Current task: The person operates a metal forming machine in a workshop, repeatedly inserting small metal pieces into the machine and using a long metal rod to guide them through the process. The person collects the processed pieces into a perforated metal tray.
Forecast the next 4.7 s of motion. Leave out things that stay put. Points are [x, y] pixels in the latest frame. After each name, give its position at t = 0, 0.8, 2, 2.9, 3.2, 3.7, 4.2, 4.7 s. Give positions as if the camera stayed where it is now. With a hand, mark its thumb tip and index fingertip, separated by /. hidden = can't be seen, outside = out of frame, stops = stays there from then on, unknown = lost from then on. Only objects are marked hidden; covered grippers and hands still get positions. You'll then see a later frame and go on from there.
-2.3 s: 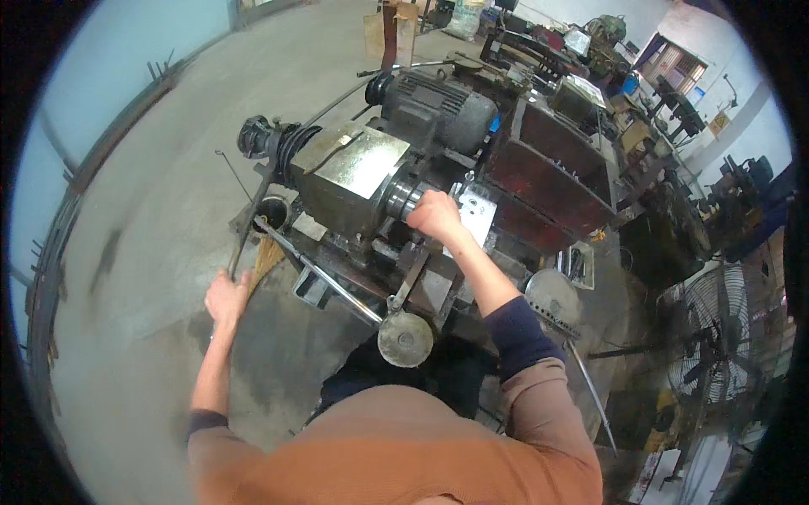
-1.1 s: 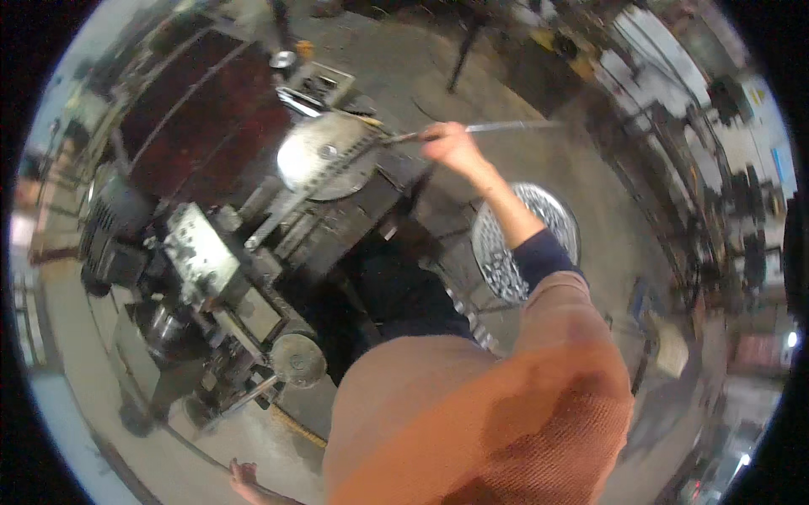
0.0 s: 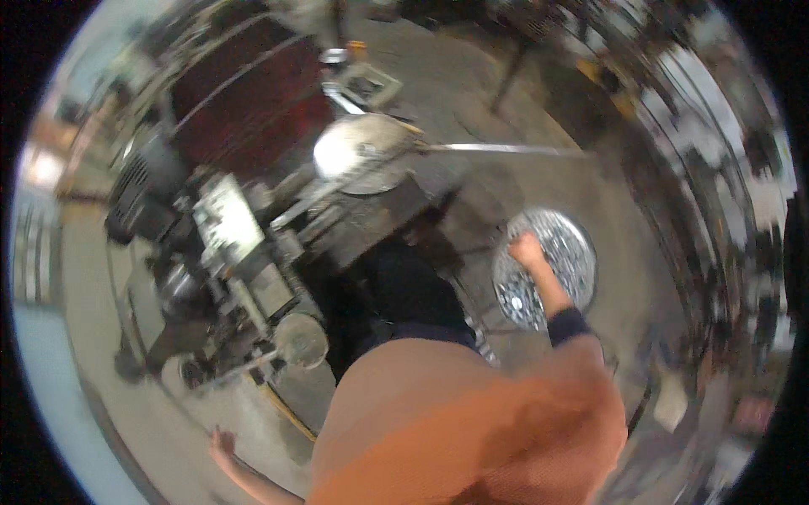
long curved metal clamp lever: [181, 410] [200, 415] [209, 460] [195, 441] stops
long steel carriage lever with disc: [499, 149] [499, 149] [499, 149] [510, 176] [510, 188] [477, 234] [500, 191] [506, 164]
small silver metal piece: [516, 239] [206, 245] [201, 258] stops
left hand: [211, 429]/[217, 427] [256, 444]/[251, 450] [222, 466]/[221, 466] [271, 373]/[262, 368] [252, 373]/[241, 368] [204, 366]/[203, 364] [207, 372]/[213, 373] [237, 369]/[237, 372]
right hand: [512, 251]/[514, 247] [224, 252]/[221, 249] [232, 215]/[225, 214] [510, 177]/[515, 169] [516, 192]/[524, 185] [494, 246]/[497, 240] [517, 197]/[521, 188] [472, 248]/[471, 222]

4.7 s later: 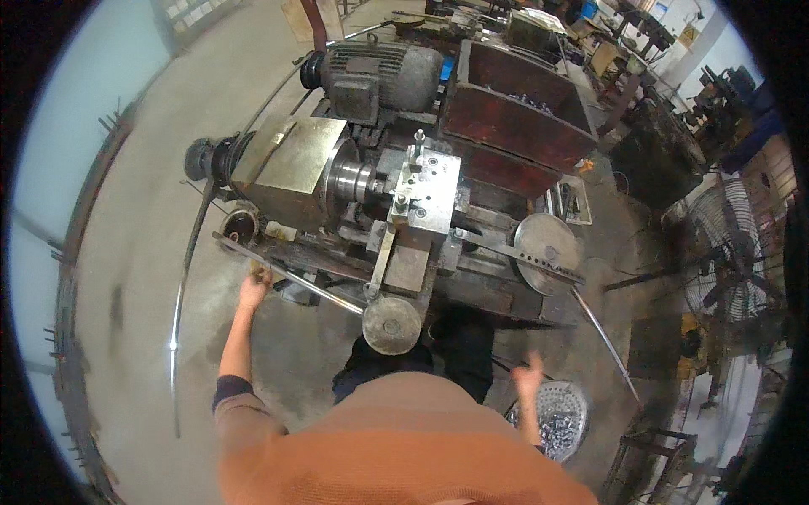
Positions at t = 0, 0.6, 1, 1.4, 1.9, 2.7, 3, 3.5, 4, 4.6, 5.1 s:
long curved metal clamp lever: [185, 278] [185, 278] [185, 278] [185, 278] [166, 286] [204, 274] [205, 287] [195, 242] [201, 233] [200, 246] [203, 244]
small silver metal piece: [378, 186] [378, 186] [378, 186] [378, 186] [374, 183] [476, 85] hidden hidden hidden hidden hidden
left hand: [270, 272]/[264, 272] [295, 296]/[287, 291] [261, 299]/[255, 293] [177, 311]/[169, 302] [170, 294]/[166, 300] [213, 294]/[212, 300] [217, 299]/[216, 303] [199, 285]/[203, 275] [207, 268]/[205, 263] stops
right hand: [518, 369]/[533, 352] [494, 372]/[496, 355] [458, 228]/[443, 199] [395, 156]/[390, 142] [378, 194]/[379, 191] [472, 119]/[469, 94] [524, 116]/[525, 97] [589, 285]/[593, 262] [547, 415]/[552, 417] [541, 411]/[546, 410] [539, 415]/[544, 413]

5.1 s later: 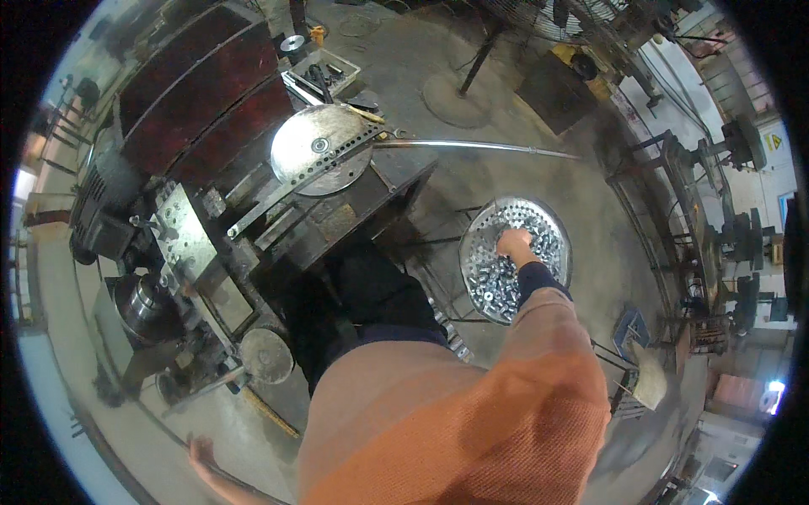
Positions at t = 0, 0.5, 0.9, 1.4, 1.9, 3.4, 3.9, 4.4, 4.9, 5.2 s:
long curved metal clamp lever: [164, 427] [175, 434] [180, 440] [195, 452] [193, 473] [182, 464] stops
long steel carriage lever with disc: [480, 145] [480, 145] [480, 145] hidden hidden [459, 221] [449, 219] [469, 134] [479, 143] [479, 143]
small silver metal piece: [503, 236] [514, 230] [254, 221] [170, 262] [162, 263] [166, 276] stops
left hand: [188, 437]/[187, 430] [197, 441]/[194, 431] [200, 436]/[200, 433] [242, 460]/[240, 466] [226, 486]/[225, 488] [186, 391]/[188, 395] [186, 393]/[187, 396] [192, 403]/[201, 397] [243, 365]/[240, 372] [245, 372]/[237, 374]
right hand: [503, 251]/[508, 243] [502, 233]/[503, 235] [288, 238]/[262, 238] [180, 278]/[177, 274] [160, 283]/[166, 269] [468, 235]/[474, 227] [466, 234]/[470, 219] [454, 150]/[460, 120] [409, 247]/[403, 235] [353, 206]/[340, 193]

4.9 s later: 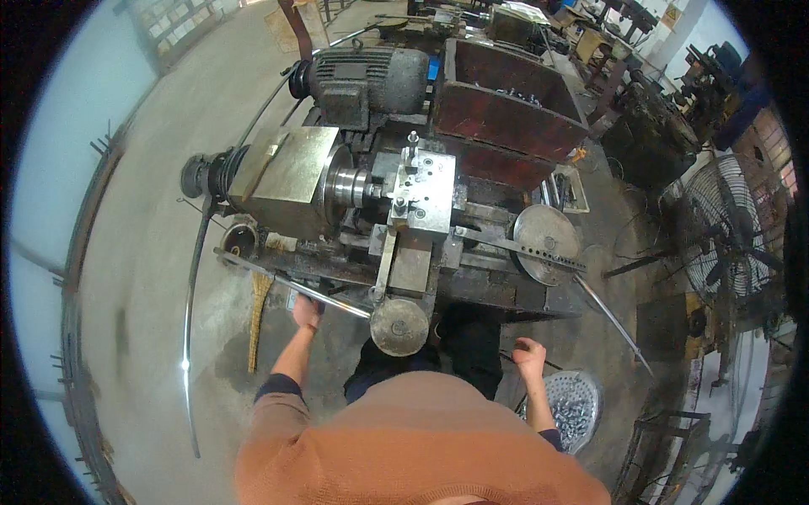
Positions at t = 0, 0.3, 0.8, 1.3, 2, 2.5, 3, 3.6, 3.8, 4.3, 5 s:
long curved metal clamp lever: [191, 290] [191, 290] [191, 290] [216, 280] [215, 264] [203, 257] [208, 265] [219, 331] [219, 331] [219, 331] [212, 312]
small silver metal piece: hidden hidden hidden hidden hidden hidden [578, 377] [435, 284] [410, 283] [380, 199] [370, 187]
left hand: [309, 296]/[300, 296] [306, 301]/[297, 295] [180, 294]/[178, 290] [226, 321]/[221, 328] [222, 298]/[222, 296] [211, 293]/[215, 289] [213, 298]/[204, 289] [425, 268]/[434, 271] [413, 270]/[416, 266] [261, 272]/[257, 249] [211, 354]/[205, 354]
right hand: [520, 350]/[522, 339] [536, 296]/[534, 281] [379, 203]/[378, 195] [384, 203]/[386, 194] [551, 177]/[551, 157] [549, 407]/[554, 403] [560, 382]/[561, 379] [454, 322]/[439, 287] [436, 317]/[415, 288] [395, 213]/[389, 205] [379, 189]/[389, 187]

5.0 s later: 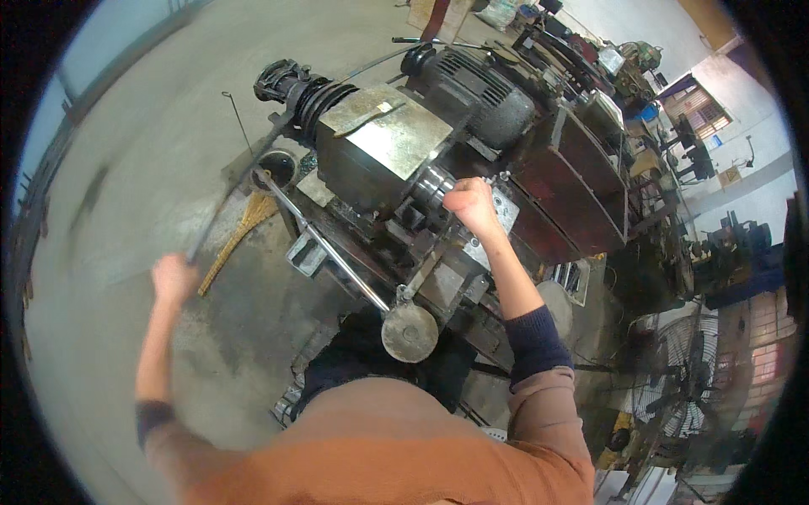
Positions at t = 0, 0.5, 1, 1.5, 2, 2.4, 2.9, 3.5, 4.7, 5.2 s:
long curved metal clamp lever: [212, 220] [193, 172] [204, 193] [204, 193] [204, 193] [204, 193] [204, 193] [204, 193] [235, 184] [247, 170]
long steel carriage lever with disc: [570, 410] [570, 410] [571, 415] [540, 418] [510, 414] [542, 414] [568, 416] stops
small silver metal piece: [453, 194] [463, 204] [463, 204] [463, 204] [463, 204] [463, 204] [463, 204] [463, 204] [519, 177] hidden
left hand: [184, 261]/[177, 258] [180, 197]/[176, 188] [282, 246]/[288, 238] [269, 188]/[267, 195] [289, 192]/[285, 191] [286, 194]/[284, 200] [290, 233]/[281, 227] [298, 256]/[290, 250] [227, 224]/[223, 224] [230, 203]/[234, 198]
right hand: [449, 199]/[457, 201] [480, 220]/[480, 211] [557, 356]/[559, 349] [533, 421]/[540, 424] [491, 429]/[492, 428] [531, 422]/[541, 421] [490, 404]/[510, 395] [491, 377]/[495, 364] [510, 193]/[513, 190] [575, 324]/[584, 309]

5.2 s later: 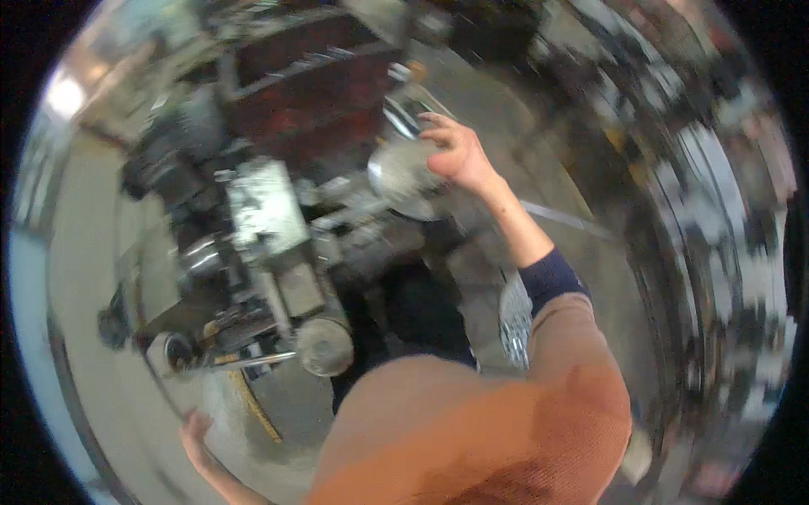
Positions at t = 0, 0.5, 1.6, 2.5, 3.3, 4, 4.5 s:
long curved metal clamp lever: [167, 396] [166, 395] [180, 443] [197, 426] [170, 436] [182, 434] [182, 434]
long steel carriage lever with disc: [556, 216] [556, 216] [556, 216] hidden hidden [537, 211] [516, 254]
small silver metal piece: hidden hidden [299, 286] [245, 224] [248, 216] [237, 238] [237, 238]
left hand: [192, 415]/[192, 407] [185, 413]/[187, 407] [273, 300]/[301, 300] [238, 447]/[239, 456] [181, 458]/[177, 458] [245, 377]/[241, 374] [197, 363]/[201, 364]
right hand: [435, 156]/[426, 135] [531, 311]/[534, 305] [331, 334]/[294, 320] [241, 248]/[241, 243] [232, 245]/[227, 235] [510, 201]/[511, 188] [521, 269]/[526, 261]

